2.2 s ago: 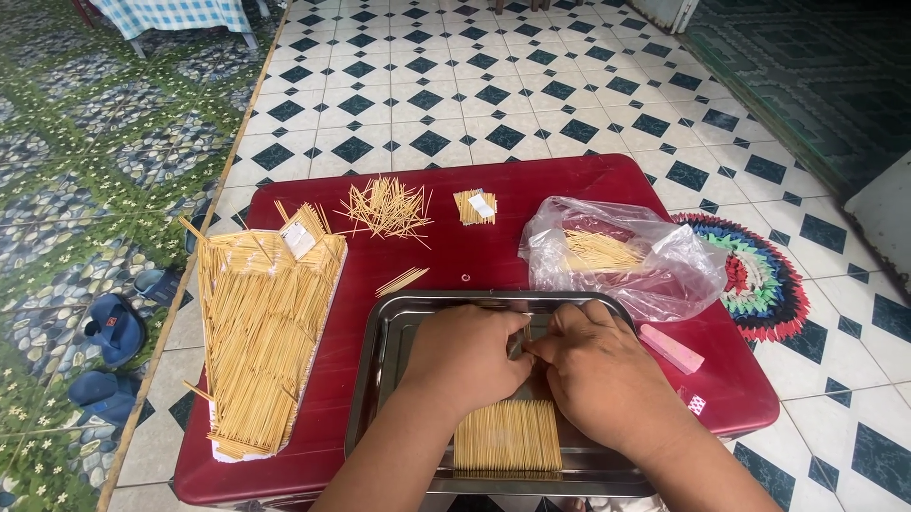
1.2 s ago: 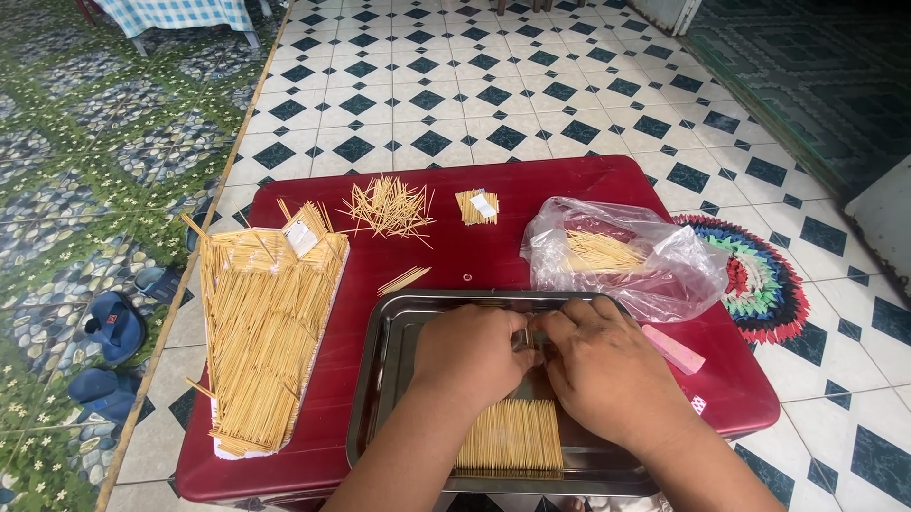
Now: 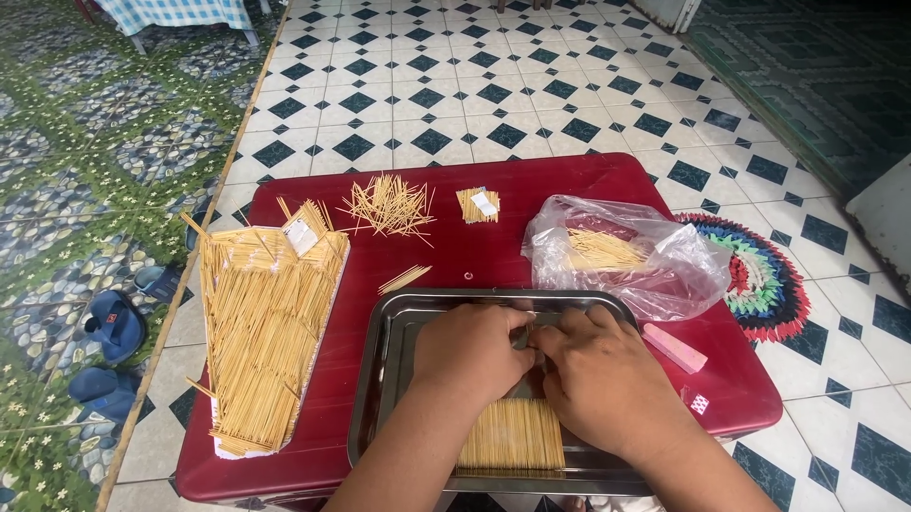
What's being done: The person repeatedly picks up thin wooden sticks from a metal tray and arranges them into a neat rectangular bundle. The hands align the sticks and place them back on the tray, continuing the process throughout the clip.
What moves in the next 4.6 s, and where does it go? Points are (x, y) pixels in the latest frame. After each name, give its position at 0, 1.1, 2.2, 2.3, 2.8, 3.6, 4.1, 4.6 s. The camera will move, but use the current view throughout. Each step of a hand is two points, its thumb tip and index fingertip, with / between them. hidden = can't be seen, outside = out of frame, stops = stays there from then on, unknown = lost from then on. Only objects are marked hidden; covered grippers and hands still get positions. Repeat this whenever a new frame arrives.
left hand: (532, 352)/(530, 321) (531, 351)/(528, 324) (532, 352)/(526, 320) (529, 352)/(526, 328) (534, 351)/(528, 320) (534, 353)/(529, 319) (481, 331)/(503, 303) (493, 358)/(492, 305)
right hand: (549, 372)/(541, 351) (544, 365)/(534, 326) (545, 366)/(538, 342) (544, 364)/(535, 327) (550, 367)/(539, 348) (555, 361)/(532, 330) (568, 345)/(544, 310) (529, 371)/(516, 326)

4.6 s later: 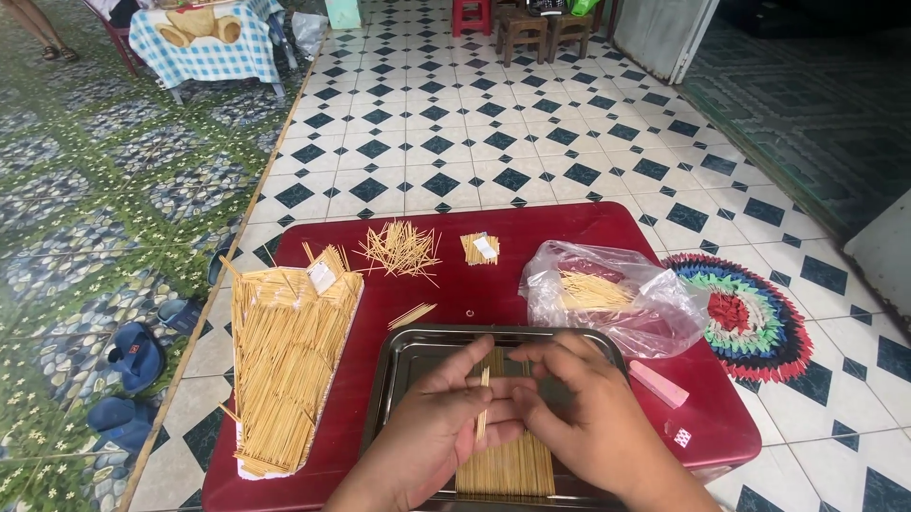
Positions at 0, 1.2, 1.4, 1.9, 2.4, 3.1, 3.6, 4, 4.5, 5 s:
thin wooden stick: (483, 398) (501, 393) (495, 390) (491, 377) (504, 377) (492, 376) (506, 382) (495, 376) (505, 392) (510, 387)
left hand: (492, 387)/(493, 340) (506, 388)/(500, 406) (498, 380)/(496, 392) (501, 377)/(496, 387) (491, 370)/(503, 393) (498, 373)/(494, 390) (510, 388)/(511, 392) (504, 383)/(509, 391) (514, 394)/(513, 404) (515, 400)/(515, 408)
right hand: (524, 400)/(512, 359) (497, 439)/(503, 355) (490, 447)/(508, 345) (517, 393)/(518, 391) (526, 375)/(534, 399) (514, 398)/(521, 398) (530, 397)/(504, 359) (531, 396)/(513, 372) (508, 435)/(506, 362) (497, 442)/(503, 347)

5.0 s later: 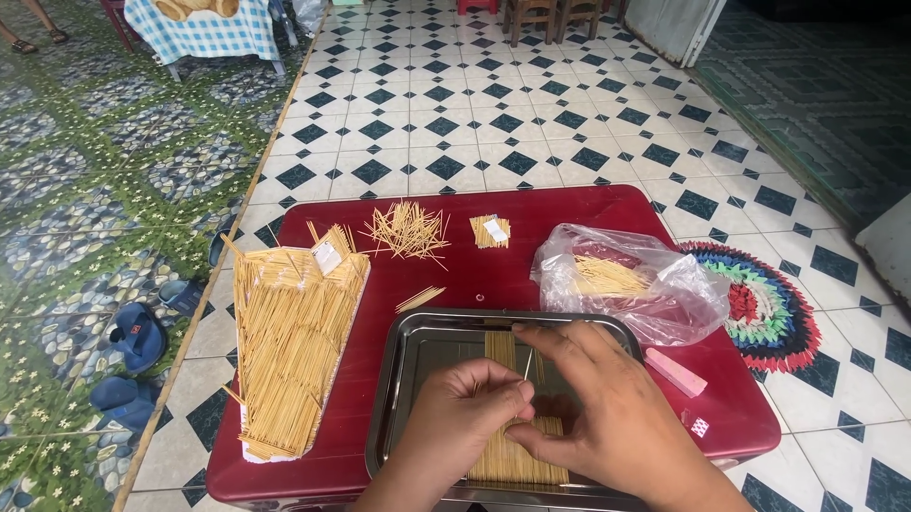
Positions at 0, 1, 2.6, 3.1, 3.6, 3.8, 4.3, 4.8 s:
thin wooden stick: (525, 374) (502, 367) hidden hidden hidden hidden (532, 348) (521, 354)
left hand: (531, 388)/(531, 396) (515, 372)/(517, 390) (502, 323)/(511, 344) (466, 312)/(485, 325) (510, 334)/(527, 345) (473, 328)/(490, 334) (479, 335)/(486, 349) (486, 339)/(499, 344)
right hand: (512, 431)/(519, 332) (538, 406)/(525, 386) (713, 457)/(781, 451) unknown

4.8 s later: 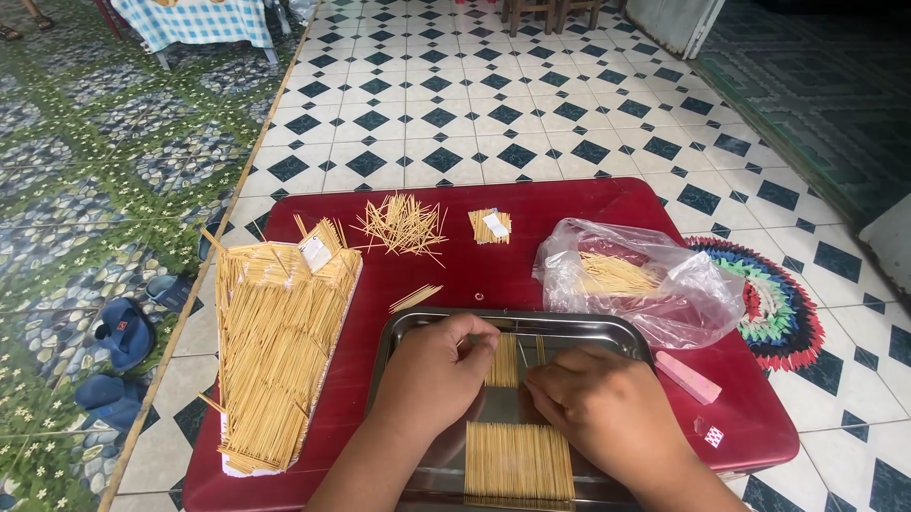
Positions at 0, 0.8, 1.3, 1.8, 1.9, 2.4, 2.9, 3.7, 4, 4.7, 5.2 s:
left hand: (486, 340)/(500, 346) (503, 366)/(519, 342) (501, 367)/(518, 346) (502, 368)/(518, 344) (502, 367)/(518, 345) (505, 379)/(513, 332) (513, 392)/(517, 332) (513, 386)/(518, 336) stops
right hand: (532, 380)/(538, 385) (525, 383)/(535, 387) (526, 388)/(530, 387) (527, 395)/(511, 382) (529, 395)/(511, 381) (542, 402)/(540, 410) (542, 400)/(525, 399) (547, 400)/(521, 393) (545, 401)/(516, 386) (547, 399)/(521, 386) (545, 387)/(521, 363)

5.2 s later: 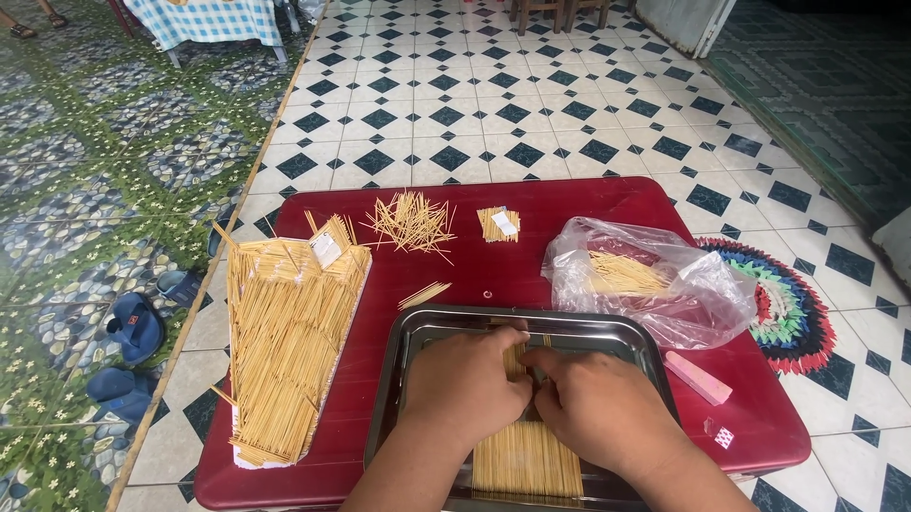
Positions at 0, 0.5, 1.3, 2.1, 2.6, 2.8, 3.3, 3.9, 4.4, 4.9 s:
right hand: (551, 386)/(528, 361) (552, 383)/(530, 363) (544, 384)/(541, 374) (545, 373)/(538, 356) (546, 383)/(536, 360) (545, 387)/(540, 369) (548, 398)/(534, 373) (550, 388)/(531, 361) (544, 381)/(530, 350) (544, 372)/(534, 351)

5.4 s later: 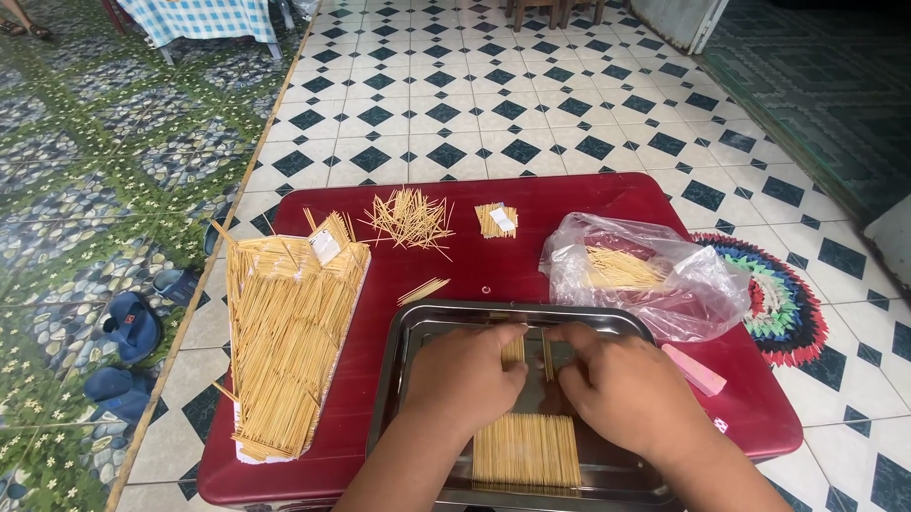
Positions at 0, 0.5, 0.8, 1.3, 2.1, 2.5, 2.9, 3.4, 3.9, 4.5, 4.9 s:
thin wooden stick: hidden (485, 418) (529, 486) (547, 441) (548, 436) (542, 419) (541, 416) (546, 405) (546, 397) (548, 391) hidden
thin wooden stick: hidden (482, 378) (490, 398) (487, 394) (482, 385) (477, 362) hidden hidden hidden hidden (524, 353)
left hand: (523, 362)/(521, 327) (485, 366)/(511, 340) (500, 350)/(502, 315) (479, 354)/(497, 306) (487, 333)/(493, 301) (479, 348)/(487, 327) (477, 334)/(486, 332) (476, 337)/(486, 333) (480, 339)/(492, 338) (481, 339)/(494, 339) (537, 361)/(540, 367)
right hand: (576, 366)/(551, 338) (577, 361)/(559, 335) (554, 372)/(543, 354) (554, 427)/(539, 422) (569, 420)/(568, 424) (574, 421)/(581, 427) (571, 416)/(578, 427) (568, 416)/(584, 415) (573, 409)/(586, 418) (567, 404)/(582, 405) (554, 389)/(554, 397)

